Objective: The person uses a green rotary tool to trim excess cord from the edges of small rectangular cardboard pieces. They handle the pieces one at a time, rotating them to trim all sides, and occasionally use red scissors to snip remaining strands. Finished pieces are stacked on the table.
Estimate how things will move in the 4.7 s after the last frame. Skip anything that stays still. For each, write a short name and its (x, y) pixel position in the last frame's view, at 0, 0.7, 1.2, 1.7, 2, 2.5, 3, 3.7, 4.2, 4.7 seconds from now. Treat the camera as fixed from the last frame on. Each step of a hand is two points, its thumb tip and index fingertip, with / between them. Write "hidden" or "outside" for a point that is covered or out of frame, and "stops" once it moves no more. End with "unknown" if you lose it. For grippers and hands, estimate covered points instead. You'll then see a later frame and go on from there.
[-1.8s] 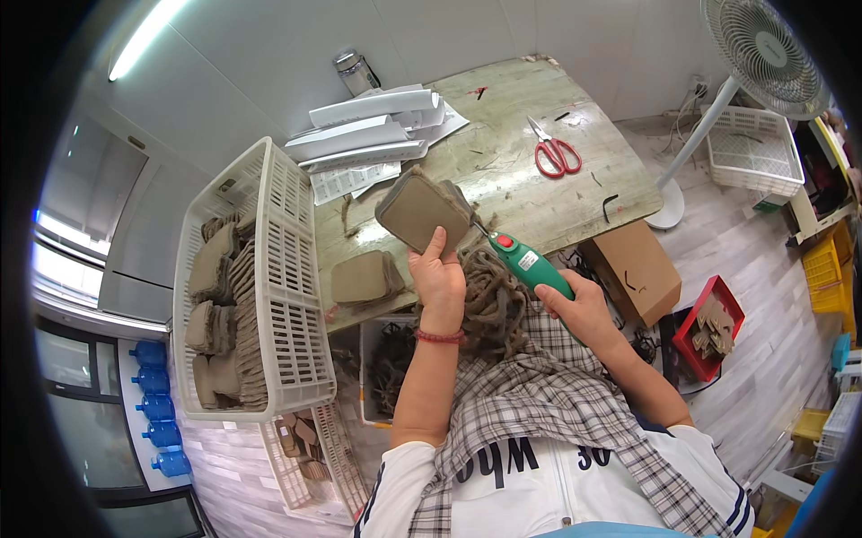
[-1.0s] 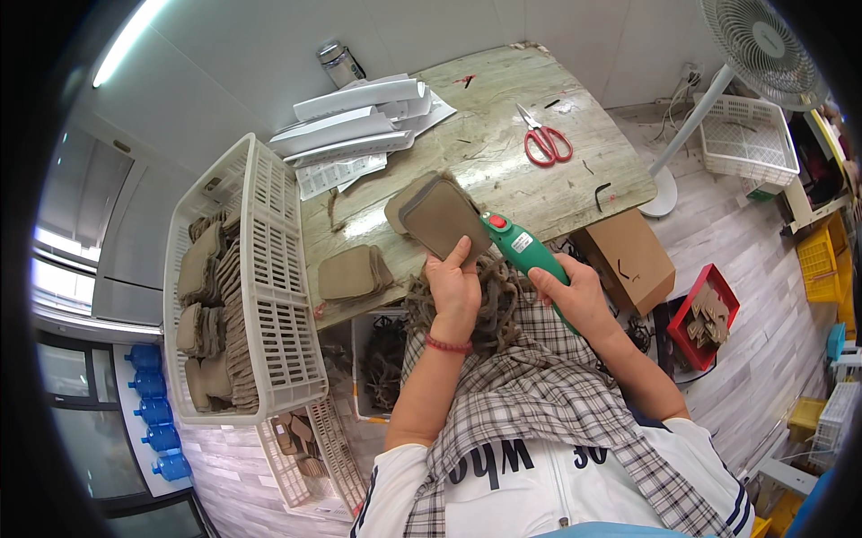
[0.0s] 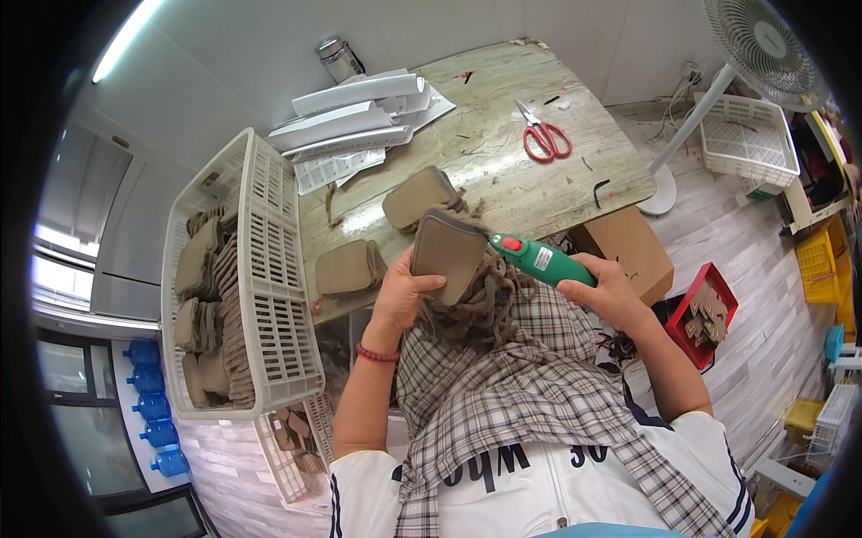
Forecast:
green electric cutter: (543, 261) (526, 271) (530, 284) (526, 295) (515, 294) (488, 285) (529, 269) (533, 265) (525, 255) (527, 249)
tan rectangular piece: (448, 254) (462, 282) (438, 294) (435, 289) (442, 298) (447, 313) (341, 266) stops
tan rectangular piece: (416, 195) (416, 195) (416, 195) (416, 195) (416, 195) (416, 195) (416, 195) (418, 189) (415, 199) (443, 211)
left hand: (445, 277)/(443, 243) (452, 304)/(458, 264) (426, 292)/(428, 275) (423, 275)/(424, 266) (435, 283)/(436, 273) (437, 297)/(440, 282) (331, 254)/(309, 233) (413, 210)/(399, 197) (432, 214)/(411, 201) (463, 229)/(443, 215)
right hand: (560, 289)/(562, 274) (543, 297)/(546, 280) (551, 306)/(552, 299) (546, 317)/(548, 301) (536, 315)/(539, 299) (510, 306)/(513, 293) (541, 289)/(548, 293) (544, 286)/(549, 289) (535, 282)/(538, 280) (536, 272)/(540, 274)

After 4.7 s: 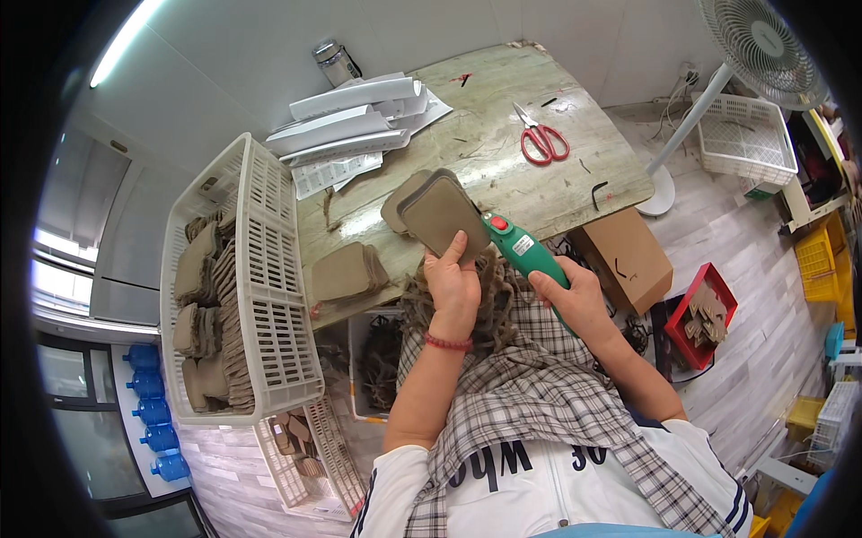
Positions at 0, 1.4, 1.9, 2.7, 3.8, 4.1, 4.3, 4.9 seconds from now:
green electric cutter: (527, 253) (534, 277) (528, 279) (530, 293) (533, 270) (531, 271) (536, 272) (528, 261)
tan rectangular piece: (442, 215) (457, 274) (460, 295) (442, 295) (334, 269) stops
tan rectangular piece: (397, 204) (397, 204) (397, 204) (397, 204) (397, 204) (420, 195) (429, 193) (424, 210)
left hand: (462, 232)/(442, 218) (451, 295)/(449, 261) (446, 314)/(456, 281) (433, 281)/(433, 269) (324, 257)/(305, 235) (402, 212)/(390, 191) (413, 212)/(393, 197) (434, 218)/(411, 205)
right hand: (536, 276)/(539, 278) (549, 304)/(555, 284) (545, 300)/(546, 297) (548, 314)/(550, 305) (547, 291)/(551, 294) (542, 291)/(548, 294) (546, 293)/(549, 294) (537, 288)/(542, 286)

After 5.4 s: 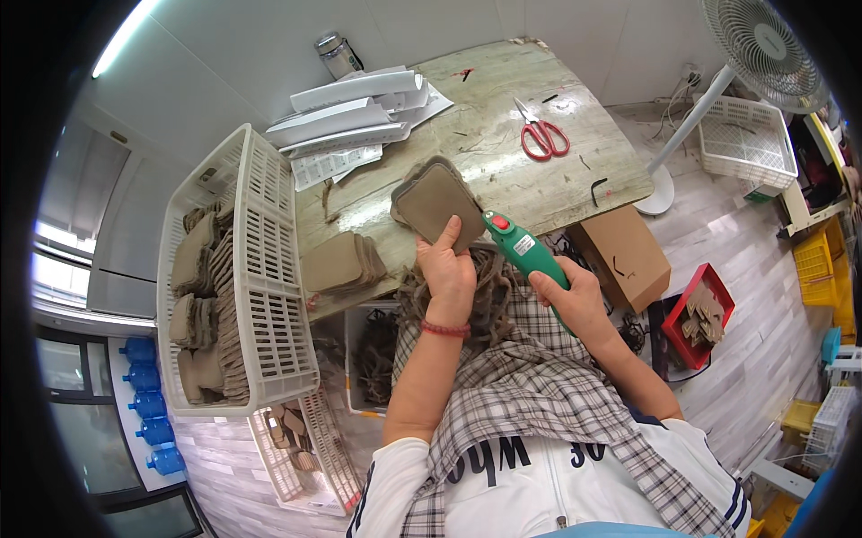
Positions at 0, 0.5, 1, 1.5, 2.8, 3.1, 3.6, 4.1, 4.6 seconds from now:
green electric cutter: (527, 252) (535, 237) (553, 252) (545, 268) (532, 285) (530, 288) (523, 288) (512, 284) (530, 271)
tan rectangular piece: (439, 207) (467, 223) (459, 243) (467, 266) (433, 281) (433, 286) (441, 291) (457, 306) (425, 284)
left hand: (455, 218)/(430, 204) (482, 236)/(462, 218) (461, 260)/(453, 229) (463, 283)/(461, 245) (420, 268)/(421, 256) (422, 272)/(424, 259) (432, 279)/(435, 266) (457, 289)/(460, 277) (413, 272)/(413, 261)
right hand: (534, 277)/(538, 275) (542, 260)/(544, 264) (566, 279)/(566, 270) (559, 294)/(564, 276) (551, 305)/(554, 305) (548, 309)/(548, 306) (541, 310)/(542, 301) (532, 308)/(534, 295) (544, 291)/(547, 294)

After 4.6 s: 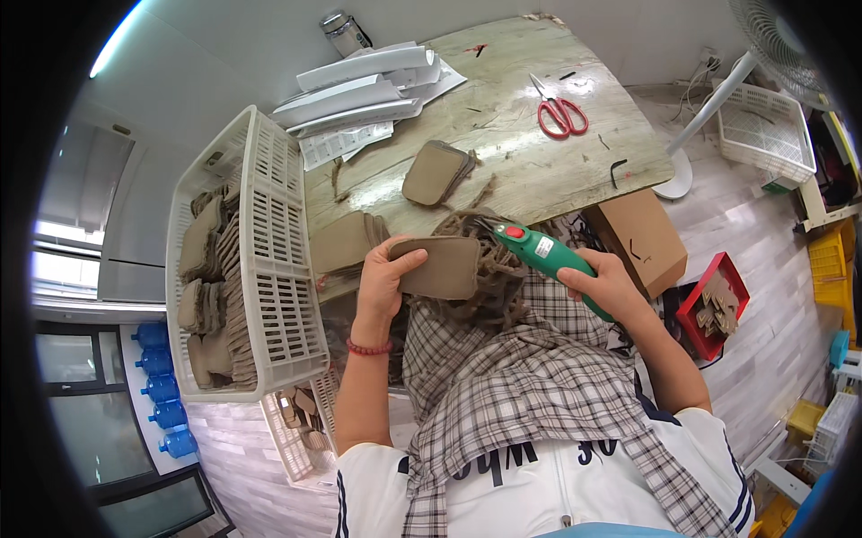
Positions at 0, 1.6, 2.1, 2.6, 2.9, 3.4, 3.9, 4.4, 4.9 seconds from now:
green electric cutter: (547, 254) (436, 266) stops
red-handled scissors: (558, 109) (558, 109) (551, 105) (554, 140) (510, 221) (482, 307) stops
tan rectangular piece: (436, 266) (482, 278) (462, 265) (429, 258) (418, 266) (428, 285) (431, 290) stops
left hand: (425, 253)/(425, 242) (474, 263)/(470, 249) (450, 253)/(448, 240) (417, 251)/(413, 235) (407, 260)/(402, 244) (417, 278)/(413, 258) (422, 282)/(417, 259) (426, 284)/(422, 261) (424, 283)/(422, 264)
right hand: (561, 275)/(564, 278) (483, 236)/(483, 240) (558, 128)/(562, 111) (566, 148)/(576, 135) (533, 247)/(519, 240) (533, 296)/(497, 330) (546, 285)/(503, 338) (553, 271)/(508, 338) (535, 285)/(499, 337)

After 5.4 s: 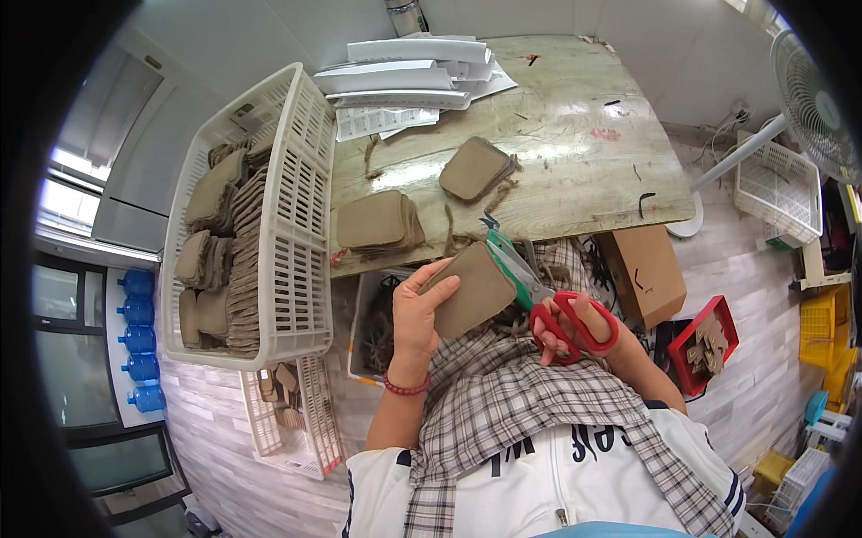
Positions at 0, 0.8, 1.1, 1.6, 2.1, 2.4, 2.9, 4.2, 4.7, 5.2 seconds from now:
red-handled scissors: (550, 303) (535, 297) (532, 297) (535, 299) stops
right hand: (587, 291)/(541, 332) (573, 285)/(531, 336) (564, 302)/(526, 337) (574, 288)/(528, 340) (574, 283)/(529, 336) (574, 288)/(528, 341) stops

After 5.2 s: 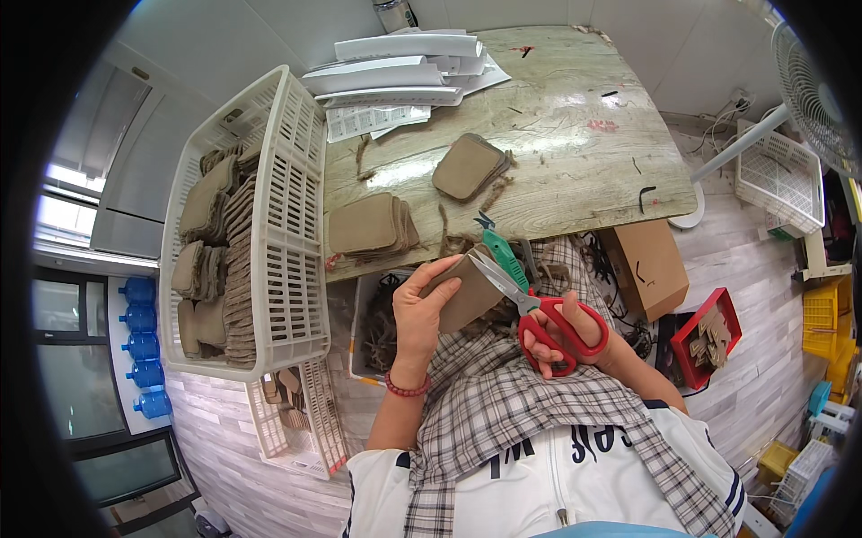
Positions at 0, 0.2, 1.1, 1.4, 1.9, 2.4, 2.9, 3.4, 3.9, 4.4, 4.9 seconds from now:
red-handled scissors: (533, 307) (533, 307) (562, 246) (549, 249) (550, 247) (541, 308) (536, 310) (537, 310) (534, 313) (558, 281) (534, 319)
tan rectangular piece: (465, 289) (465, 289) (497, 304) (515, 321) (513, 326) (482, 304) (480, 304) (478, 303) (477, 304) (491, 321) (478, 309)
left hand: (458, 282)/(457, 258) (457, 282)/(456, 258) (480, 292)/(483, 275) (499, 302)/(507, 294) (502, 298)/(507, 294) (470, 279)/(473, 263) (468, 278)/(471, 260) (465, 277)/(469, 259) (465, 278)/(469, 265) (477, 296)/(482, 285) (461, 285)/(467, 270)
right hand: (579, 288)/(530, 345) (578, 287)/(530, 346) (534, 285)/(538, 258) (531, 291)/(529, 259) (530, 285)/(529, 261) (572, 303)/(535, 344) (564, 299)/(533, 352) (570, 298)/(534, 355) (564, 306)/(529, 352) (583, 281)/(537, 316) (559, 315)/(533, 357)

